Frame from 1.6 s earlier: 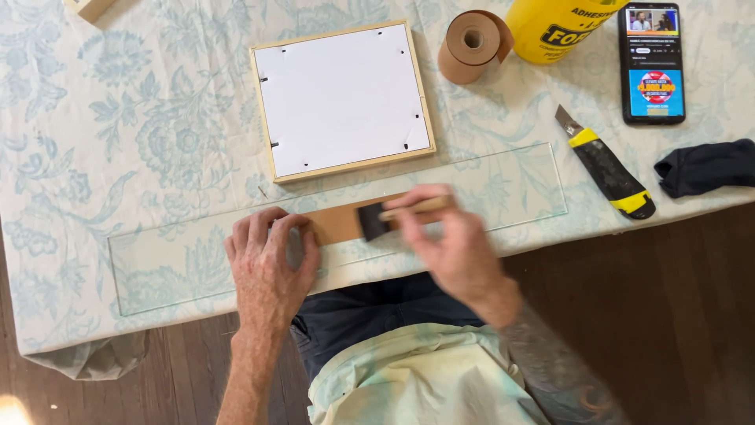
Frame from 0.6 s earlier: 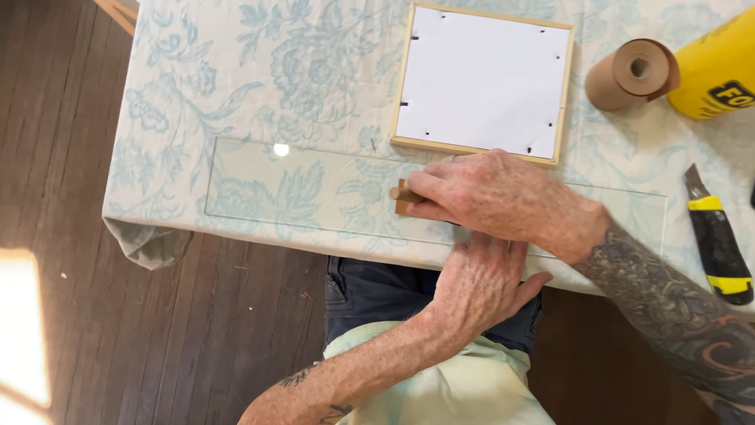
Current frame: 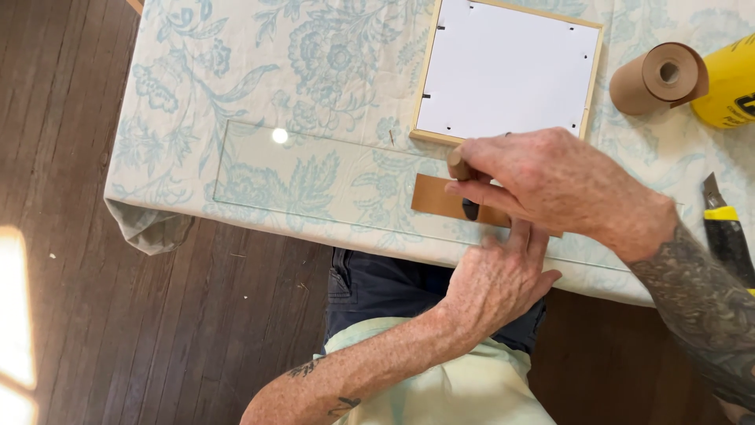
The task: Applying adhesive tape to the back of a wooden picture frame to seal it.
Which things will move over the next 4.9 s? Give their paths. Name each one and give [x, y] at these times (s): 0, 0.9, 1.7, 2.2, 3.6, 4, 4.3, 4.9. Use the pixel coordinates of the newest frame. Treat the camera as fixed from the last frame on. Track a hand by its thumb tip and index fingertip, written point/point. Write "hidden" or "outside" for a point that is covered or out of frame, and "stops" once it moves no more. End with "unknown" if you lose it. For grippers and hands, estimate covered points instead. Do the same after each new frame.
black foam brush with wooden handle: [465, 185] [406, 176] outside hidden outside outside outside hidden
strip of brown paper tape: [486, 204] hidden [489, 207] [512, 215] [518, 198] [510, 184] [514, 139] [503, 137]
left hand: [556, 274]/[534, 220] [553, 276]/[518, 257] [547, 277]/[530, 223] [531, 231]/[549, 230] [444, 232]/[422, 152] [420, 191]/[410, 145] [436, 130]/[434, 81] [440, 125]/[446, 75]
right hand: [455, 192]/[470, 179] [389, 190]/[400, 174] [611, 128]/[632, 118] unknown

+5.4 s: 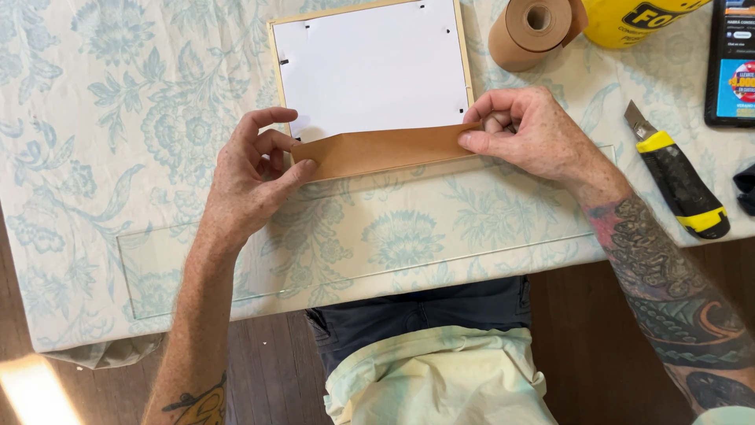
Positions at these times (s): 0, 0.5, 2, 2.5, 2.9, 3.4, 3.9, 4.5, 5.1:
right hand: [464, 141]/[463, 129] [465, 143]/[464, 130] [475, 153]/[489, 117] [474, 154]/[490, 118] [478, 152]/[492, 115] [482, 159]/[492, 118] [470, 155]/[492, 112] [469, 145]/[496, 115] [470, 151]/[492, 111]

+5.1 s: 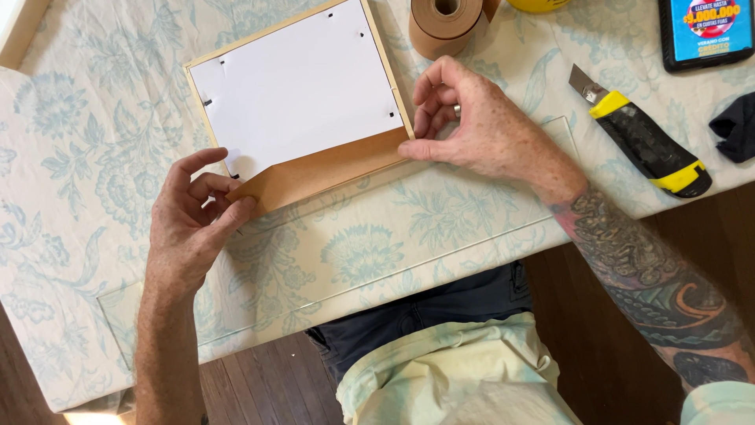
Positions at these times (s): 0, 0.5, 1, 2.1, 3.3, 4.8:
right hand: [402, 153]/[416, 108] [402, 156]/[416, 111] [407, 154]/[417, 109] [403, 160]/[406, 156] [406, 169]/[417, 153] [407, 153]/[419, 150]

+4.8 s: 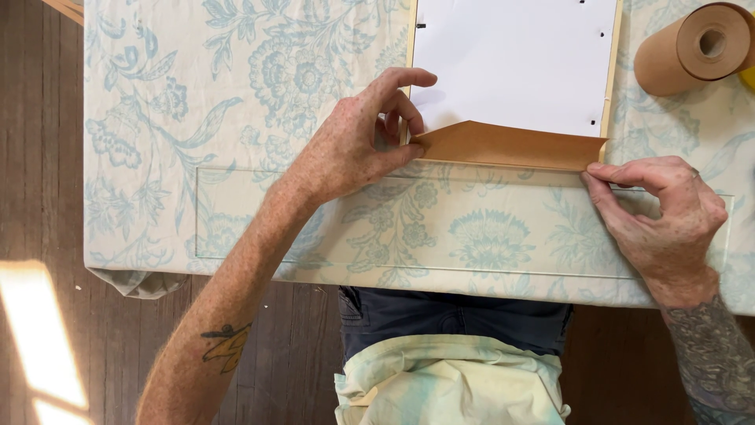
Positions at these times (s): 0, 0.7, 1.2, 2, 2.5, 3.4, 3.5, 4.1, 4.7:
left hand: [416, 149]/[433, 88] [412, 150]/[436, 100] [412, 150]/[420, 92] [486, 219]/[477, 160] [456, 162]/[468, 162] [471, 167]/[475, 163] [470, 161]/[473, 164] [499, 207]/[527, 163] [437, 191]/[434, 152]
right hand: [585, 168]/[613, 171] [587, 167]/[614, 172] [587, 172]/[613, 176] [518, 211]/[518, 188] [511, 171]/[518, 160] [491, 203]/[493, 186] [500, 192]/[495, 185] [576, 191]/[576, 182] [590, 192]/[584, 193]

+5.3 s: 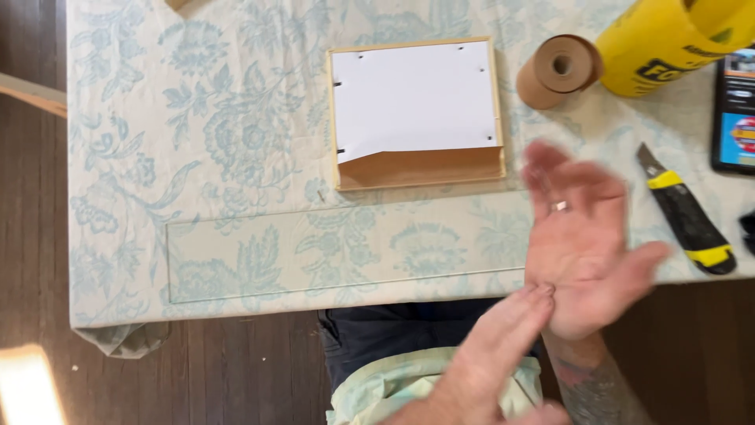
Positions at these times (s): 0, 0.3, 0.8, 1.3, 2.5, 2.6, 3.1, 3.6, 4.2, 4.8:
black cloth: [749, 234] [749, 234] [749, 234] [749, 234] [749, 234] [749, 234] [749, 234] [749, 234] [749, 234] outside
left hand: [542, 402]/[544, 304] [539, 403]/[504, 239] [456, 333]/[455, 296] [384, 257]/[384, 195] [365, 221]/[342, 194] [364, 222]/[342, 194] [346, 221]/[338, 193] [332, 231]/[335, 194] [348, 230]/[339, 199] [486, 294]/[486, 243]
right hand: [646, 257]/[557, 181] outside/[476, 302] [403, 360]/[408, 251] [421, 375]/[405, 273] [474, 233]/[496, 183] [474, 227]/[496, 182] [400, 239]/[404, 194] [383, 228]/[368, 212] [743, 228]/outside outside

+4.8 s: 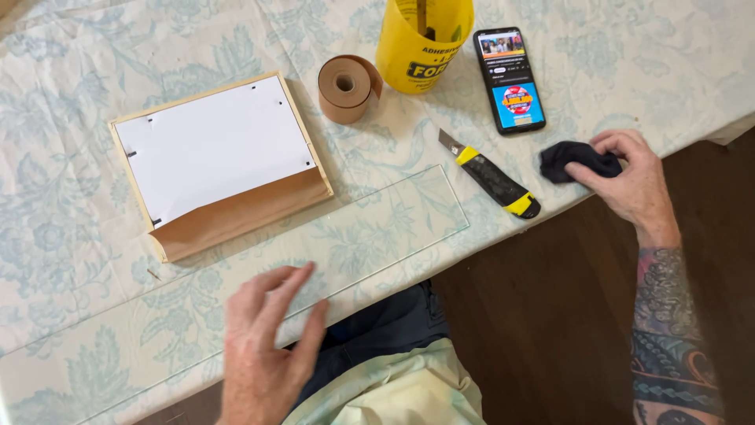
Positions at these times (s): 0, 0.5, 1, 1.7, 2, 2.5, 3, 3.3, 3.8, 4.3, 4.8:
strip of brown paper tape: [241, 214] [241, 214] [241, 214] [234, 209] [228, 211] [221, 213] [230, 209] [234, 207] [243, 208] stops
black cloth: [578, 162] [409, 268] [378, 240] [272, 219] [221, 241] [222, 239] [199, 250] [238, 232] [364, 185] [317, 194] [205, 234]
left hand: [326, 309]/[308, 263] [410, 313]/[378, 261] [284, 310]/[281, 277] [126, 269]/[137, 263] [120, 269]/[130, 265] [117, 270]/[129, 268] [136, 264]/[140, 264] [134, 259]/[142, 257] [131, 258]/[147, 257] [125, 263]/[139, 260] [128, 263]/[138, 260]
right hand: [575, 168]/[598, 157] [414, 290]/[406, 225] [356, 253]/[346, 233] [257, 235]/[236, 213] [207, 262]/[187, 235] [201, 263]/[180, 239] [190, 260]/[166, 240] [233, 242]/[209, 226] [364, 199]/[341, 174] [318, 198]/[295, 190] [209, 251]/[169, 240]

